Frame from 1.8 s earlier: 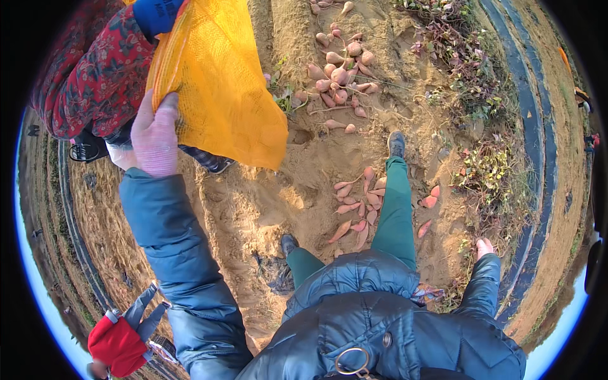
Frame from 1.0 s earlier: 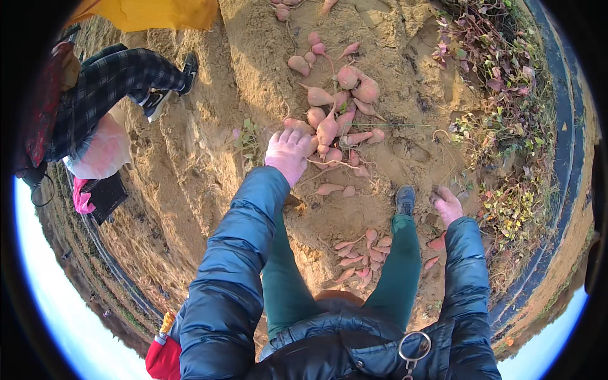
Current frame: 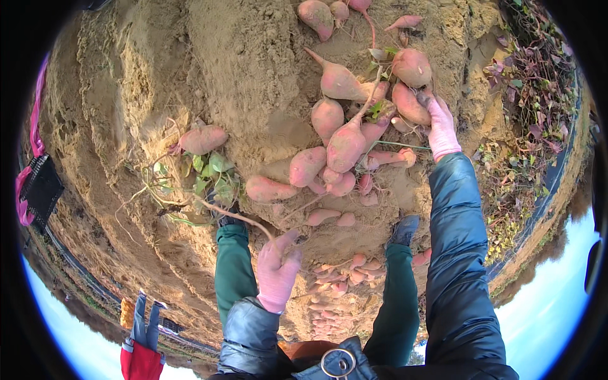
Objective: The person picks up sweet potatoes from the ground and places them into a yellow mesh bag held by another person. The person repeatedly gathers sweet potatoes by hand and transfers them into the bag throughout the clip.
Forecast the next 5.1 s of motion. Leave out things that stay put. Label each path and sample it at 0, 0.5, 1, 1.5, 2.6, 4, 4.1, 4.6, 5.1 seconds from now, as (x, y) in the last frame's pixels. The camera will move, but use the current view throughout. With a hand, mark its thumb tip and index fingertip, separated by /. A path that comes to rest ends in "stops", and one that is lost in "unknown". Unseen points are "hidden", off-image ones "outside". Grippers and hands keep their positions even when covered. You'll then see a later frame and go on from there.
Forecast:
large curved two-lobed sweet potato: (412, 84) (321, 224) (176, 255) (176, 247) hidden (150, 377) (149, 379) (146, 368) (133, 359)
oblong pink sweet potato: (202, 140) (202, 140) (202, 140) (244, 186) hidden hidden hidden hidden hidden
leafy vine with long stem: (204, 179) (206, 180) (206, 180) (198, 159) (167, 229) (189, 195) stops
left hand: (298, 252)/(294, 232) (293, 259)/(284, 209) (200, 266)/(212, 230) (183, 259)/(206, 223) unknown
right hand: (426, 96)/(427, 93) (366, 249)/(350, 203) (235, 151)/(225, 122) (262, 194)/(261, 175) unknown

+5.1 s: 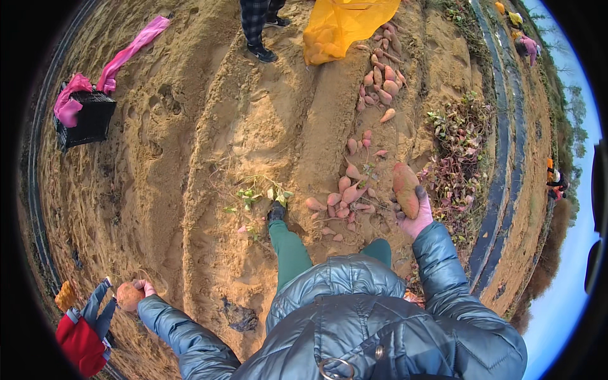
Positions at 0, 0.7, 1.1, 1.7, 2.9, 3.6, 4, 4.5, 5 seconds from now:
large curved two-lobed sweet potato: (130, 296) (158, 275) (312, 85) hidden hidden hidden hidden hidden hidden
oblong pink sweet potato: (407, 190) outside hidden hidden hidden hidden hidden hidden hidden
long tapered sweet potato: hidden hidden (362, 190) (362, 190) (374, 201) (329, 216) (327, 211) (328, 210) (336, 210)
plump sweet potato with long root: (351, 194) (351, 194) (351, 194) (351, 194) (351, 194) (351, 194) (350, 199) (356, 205) (359, 213)
left hand: (124, 296)/(123, 290) (152, 283)/(158, 264) (294, 70)/(311, 78) (359, 15)/(360, 20) (331, 210)/(330, 210) (330, 216)/(328, 217) (328, 208)/(324, 211) (328, 207)/(325, 211) (333, 204)/(334, 207)
right hand: (422, 181)/(397, 186) (391, 68)/(384, 60) (423, 261)/(419, 263) (406, 295)/(401, 294) (382, 199)/(379, 201) (339, 222)/(343, 219) (350, 205)/(347, 192) (360, 210)/(357, 199) (367, 209)/(352, 212)

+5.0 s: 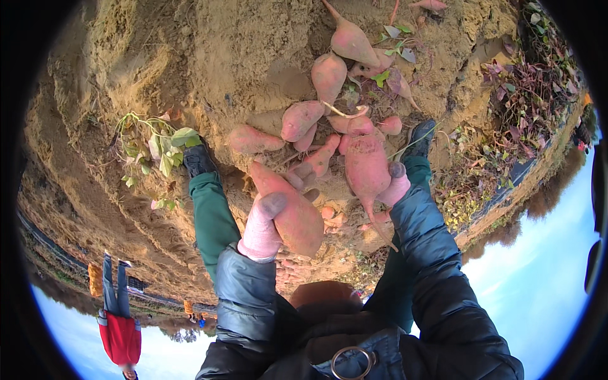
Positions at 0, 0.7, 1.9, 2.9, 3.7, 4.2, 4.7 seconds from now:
long tapered sweet potato: (289, 210) (267, 238) (247, 250) (200, 375) hidden hidden hidden
plump sweet potato with long root: (366, 163) (322, 239) (303, 250) hidden hidden hidden hidden
teardrop sweet potato with pointed tail: (352, 42) (358, 34) outside stops
pear-shaped sweet potato: (329, 78) (329, 78) (411, 111) outside hidden hidden hidden
left hand: (278, 199)/(296, 162) (236, 224)/(280, 231) (223, 226)/(272, 217) (168, 366)/(201, 317) unknown
right hand: (388, 171)/(348, 152) (378, 73)/(379, 59) (397, 95)/(367, 90) outside/(216, 350) unknown

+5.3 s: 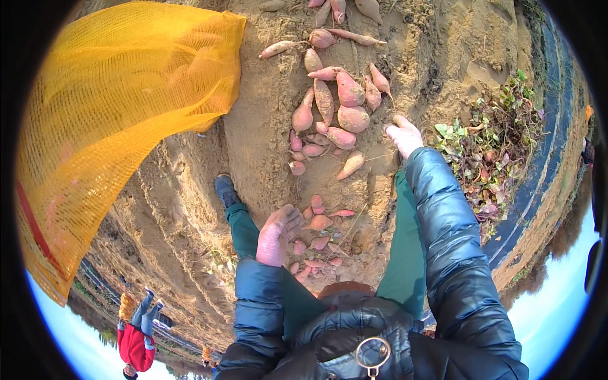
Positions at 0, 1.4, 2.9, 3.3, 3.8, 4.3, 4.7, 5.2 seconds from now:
yellow mesh bag: (119, 109) (119, 109) (119, 109) (119, 109) (119, 109) (119, 109) (100, 106) (80, 90)
large bent sweet potato with stalk: (349, 89) (270, 182) (247, 202) (187, 226) (118, 242) hidden hidden hidden
large round sweet potato: (353, 119) (287, 218) (285, 268) (222, 307) (209, 334) hidden hidden hidden
muddy sweet potato with small round offshoot: (340, 138) (342, 138) (344, 235) (353, 322) (347, 294) (386, 241) (442, 221) hidden
left hand: (281, 214)/(290, 205) (256, 194)/(283, 181) (226, 310)/(271, 226) (160, 303)/(197, 281) unknown
right hand: (386, 128)/(394, 116) (341, 148)/(344, 129) (361, 231)/(329, 197) (406, 345)/(292, 285) (406, 318)/(300, 253) (432, 235)/(358, 207) (486, 214)/(442, 195) unknown

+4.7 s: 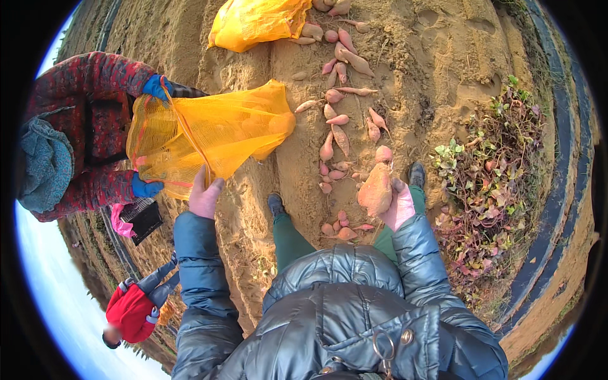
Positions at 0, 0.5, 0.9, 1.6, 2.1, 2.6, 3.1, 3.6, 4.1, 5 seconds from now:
yellow mesh bag: (209, 133) (204, 121) (199, 135) (240, 117) stops
muddy sweet potato with small round offshoot: (376, 188) (219, 160) hidden hidden hidden hidden hidden hidden hidden hidden
long brownish sweet potato: (356, 62) (356, 62) (356, 62) (354, 63) (339, 112) (306, 108) (312, 107) (310, 112) (268, 89) hidden
large knobbly muddy sweet potato: (312, 31) (312, 31) (312, 31) (312, 31) (312, 31) (312, 31) (310, 36) (327, 79) (282, 71) hidden
left hand: (217, 177)/(208, 164) (222, 140)/(222, 123) (213, 160)/(214, 147) (330, 131)/(323, 108) (344, 112)/(341, 114) (314, 108)/(310, 110) (320, 111)/(311, 116) (316, 110)/(312, 112) (270, 78)/(290, 76) (193, 134)/(207, 135)
right hand: (399, 178)/(374, 174) (211, 136)/(207, 130) (210, 143)/(205, 125) (361, 68)/(365, 59) (340, 123)/(344, 118) (350, 54)/(355, 50) (313, 42)/(318, 32) (337, 79)/(336, 86) (304, 73)/(302, 80) (340, 95)/(329, 102)

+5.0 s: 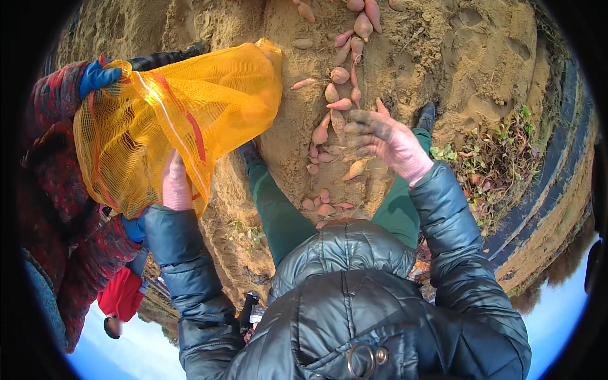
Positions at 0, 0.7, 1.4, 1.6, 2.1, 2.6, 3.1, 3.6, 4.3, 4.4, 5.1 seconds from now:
yellow mesh bag: (181, 119) (181, 75) hidden hidden hidden hidden hidden hidden hidden hidden hidden
short tapered sweet potato: (363, 26) (363, 26) (363, 26) (363, 26) (363, 26) (351, 23) (324, 7) outside outside outside outside
lumpy rounded sweet potato: hidden hidden outside outside outside outside outside outside outside outside (370, 36)
left hand: (170, 154)/(185, 138) (174, 145)/(171, 126) unknown
right hand: (383, 132)/(361, 123) (477, 213)/(472, 209) (455, 206)/(451, 203) (464, 206)/(460, 204) (408, 62)/(404, 62) (342, 33)/(357, 36) (320, 27)/(335, 10) outside outside outside (387, 28)/(368, 44)

